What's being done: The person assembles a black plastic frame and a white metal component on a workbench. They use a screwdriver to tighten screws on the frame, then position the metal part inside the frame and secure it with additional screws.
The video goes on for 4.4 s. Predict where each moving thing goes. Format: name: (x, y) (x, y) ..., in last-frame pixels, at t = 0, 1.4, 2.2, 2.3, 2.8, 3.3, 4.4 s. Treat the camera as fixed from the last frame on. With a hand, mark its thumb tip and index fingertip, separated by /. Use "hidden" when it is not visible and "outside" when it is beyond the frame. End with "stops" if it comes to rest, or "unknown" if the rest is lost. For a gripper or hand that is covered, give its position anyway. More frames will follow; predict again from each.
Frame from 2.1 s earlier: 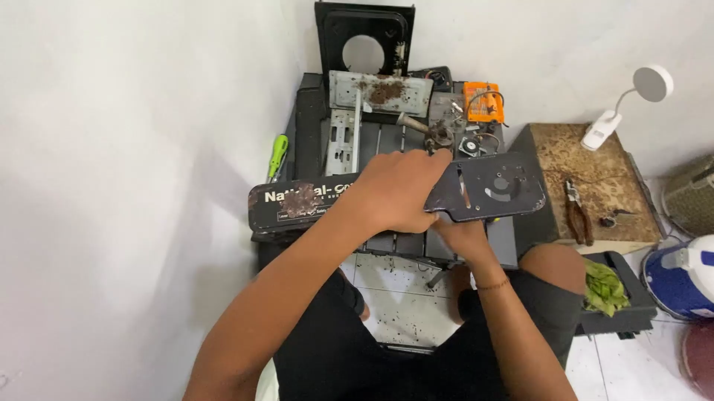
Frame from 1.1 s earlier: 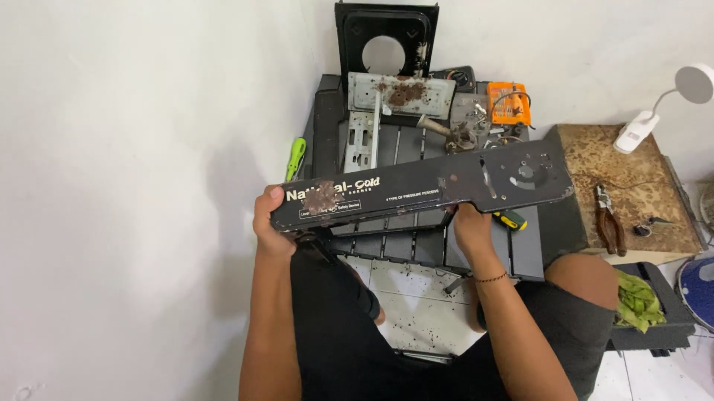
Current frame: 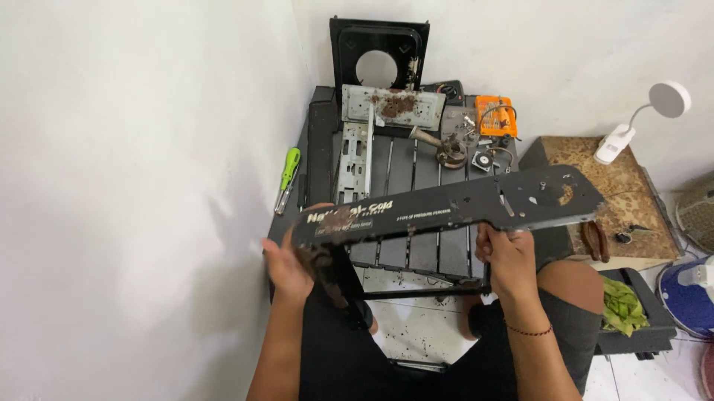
black stove frame with National-Gold label: (430, 228) (385, 255) (389, 277) (389, 275) (379, 207) (376, 179) (385, 183)
long plain black side panel: (321, 150) (319, 152) (328, 50) (359, 87) (528, 253) (502, 236) (478, 227)
left hand: (261, 233)/(313, 202) (338, 257)/(342, 249) (339, 264)/(341, 254) (337, 260)/(338, 256) (313, 229)/(315, 221) (297, 240)/(306, 218) (323, 243)/(318, 219)
right hand: (486, 215)/(479, 238) (305, 159)/(313, 158) (315, 71)/(331, 61) (365, 69)/(356, 57) (532, 286)/(543, 252) (505, 232)/(475, 213) (487, 222)/(453, 213)

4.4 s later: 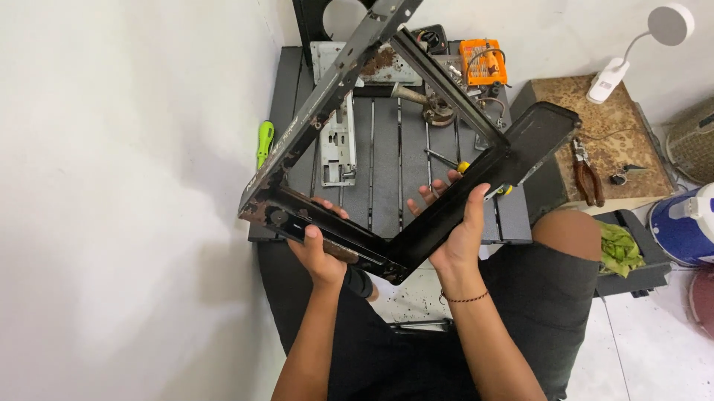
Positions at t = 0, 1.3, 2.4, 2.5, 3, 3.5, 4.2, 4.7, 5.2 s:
black stove frame with National-Gold label: (374, 150) (381, 140) (440, 227) (433, 234) (387, 203) (375, 201) (380, 211) (375, 208) (348, 207)
long plain black side panel: (482, 192) (461, 198) (529, 281) (517, 276) (442, 236) (429, 224) (411, 193) (402, 182) (402, 157)
left hand: (312, 225)/(304, 199) (393, 264)/(368, 226) (399, 298)/(410, 302) (377, 297)/(401, 302) (285, 271)/(355, 279) (299, 302)/(328, 241) (270, 231)/(300, 215) (243, 187)/(290, 191) (241, 171)/(279, 189)
right hand: (489, 183)/(450, 175) (470, 191)/(440, 174) (556, 288)/(514, 293) (535, 289)/(498, 292) (466, 233)/(414, 235) (458, 214)/(404, 181) (313, 289)/(289, 224) (306, 257)/(276, 198) (308, 223)/(273, 164)

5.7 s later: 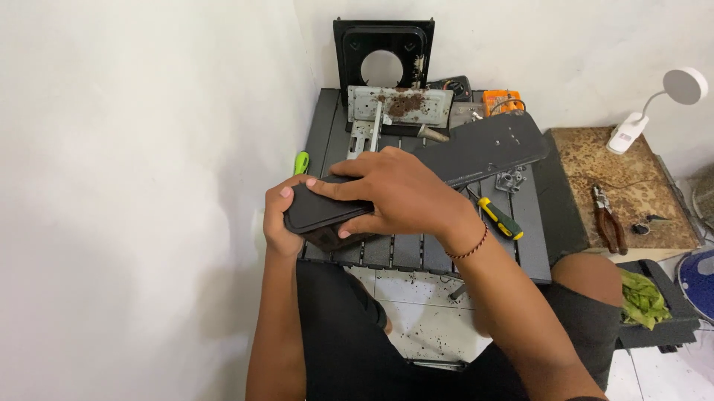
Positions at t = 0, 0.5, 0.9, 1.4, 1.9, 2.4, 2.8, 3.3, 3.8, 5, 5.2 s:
black stove frame with National-Gold label: (374, 223) (372, 222) (377, 219) (395, 228) (382, 221) (394, 220) (401, 216) (414, 217) (414, 216) (409, 214) (392, 221)
long plain black side panel: (418, 173) (415, 166) (415, 172) (418, 204) (409, 181) (420, 172) (420, 166) (423, 184) (422, 183) (402, 179) (397, 188)
left hand: (284, 182)/(317, 194) (286, 199)/(317, 181) (290, 200)/(314, 183) (296, 217)/(318, 190) (284, 178)/(303, 159) (379, 220)/(330, 190) (377, 211)/(328, 189) (382, 223)/(324, 198) (382, 225)/(336, 180) (396, 206)/(354, 137) (440, 238)/(413, 253)
right hand: (337, 242)/(313, 189) (329, 229)/(308, 179) (335, 243)/(307, 177) (506, 222)/(492, 242) (492, 191)/(466, 210) (477, 184)/(464, 210) (510, 178)/(513, 164) (478, 126)/(467, 132) (479, 126)/(462, 132) (501, 196)/(499, 174) (500, 193)/(499, 169)

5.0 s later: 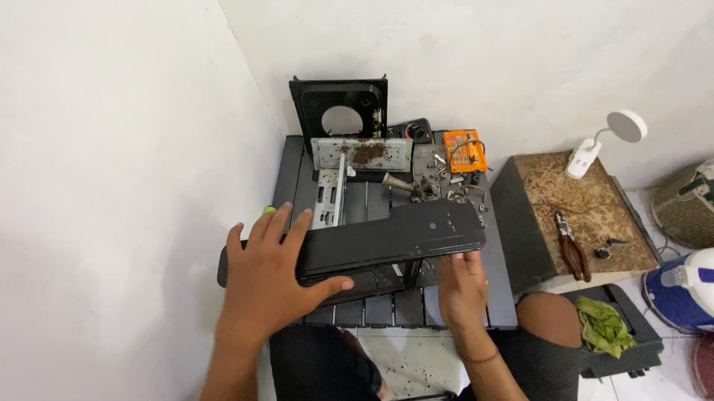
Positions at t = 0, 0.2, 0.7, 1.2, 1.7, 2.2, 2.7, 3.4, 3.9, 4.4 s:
black stove frame with National-Gold label: (368, 281) (355, 282) (342, 281) (342, 278) (345, 285) (349, 296) stops
long plain black side panel: (359, 245) (358, 247) (359, 245) (356, 241) (359, 253) (359, 268) (359, 268) stops
left hand: (352, 282)/(306, 212) (387, 330)/(363, 344) (401, 262)/(374, 284) (402, 253)/(393, 232) (408, 271)/(398, 281) (413, 289)/(409, 286) (414, 287)/(388, 310) (417, 281)/(406, 279) (421, 282)/(406, 285) (420, 276)/(410, 268)
right hand: (456, 253)/(455, 226) (455, 250)/(454, 223) (445, 247)/(448, 219) (449, 246)/(446, 218) (501, 237)/(497, 232) (482, 208)/(476, 213) (486, 214)/(480, 210) (436, 263)/(425, 257) stops

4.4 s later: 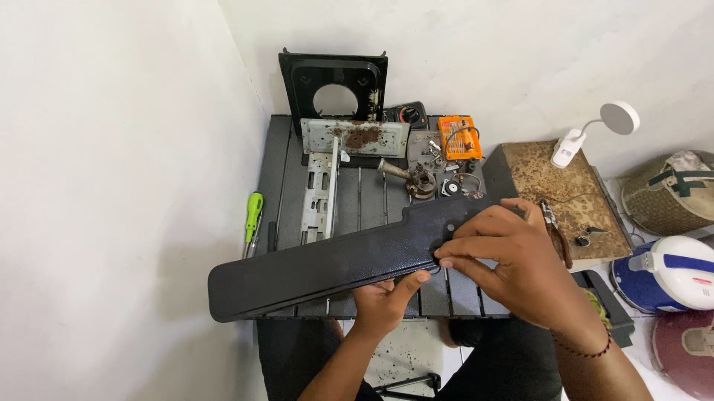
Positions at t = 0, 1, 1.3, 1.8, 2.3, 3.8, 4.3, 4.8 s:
left hand: (426, 272)/(415, 264) (422, 270)/(412, 254) (422, 270)/(413, 257) (422, 272)/(413, 254) (423, 272)/(412, 254) (419, 270)/(407, 246) (419, 271)/(409, 255) (418, 273)/(406, 249)

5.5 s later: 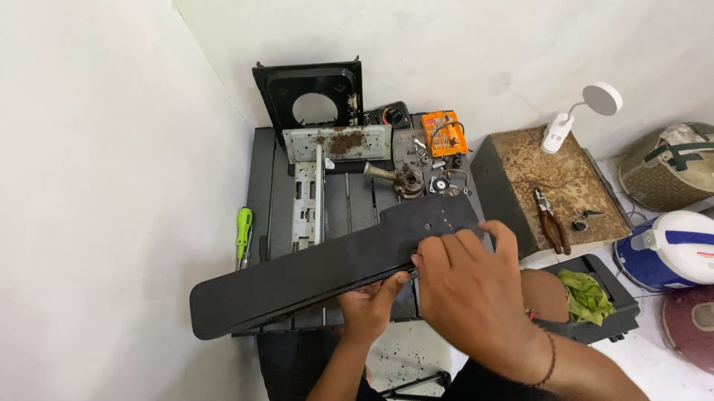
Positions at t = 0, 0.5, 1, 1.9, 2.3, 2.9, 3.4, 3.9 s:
black stove frame with National-Gold label: (326, 299) (327, 293) (327, 291) (330, 297) (332, 298) (331, 297) (336, 302) (336, 320)
long plain black side panel: (337, 265) (335, 261) (335, 261) (340, 263) (341, 263) (341, 263) (343, 270) (344, 288)
yellow and dark green screwdriver: (461, 261) (461, 261) (461, 261) (587, 262) (547, 219) (517, 226) (486, 272) outside
small screw: hidden hidden (414, 252) (418, 253) (420, 255) (419, 255) (420, 260) (426, 277)
left hand: (403, 277)/(396, 265) (399, 270)/(381, 245) (398, 268)/(380, 245) (401, 269)/(391, 253) (403, 271)/(378, 240) (402, 271)/(383, 244) (405, 277)/(388, 248) (410, 289)/(403, 281)
right hand: (420, 248)/(432, 270) (421, 250)/(428, 255) (482, 236)/(482, 233) (621, 268)/(682, 227) (579, 219)/(640, 183) (499, 244)/(592, 196) (542, 272)/(528, 225) (555, 371)/(534, 333)

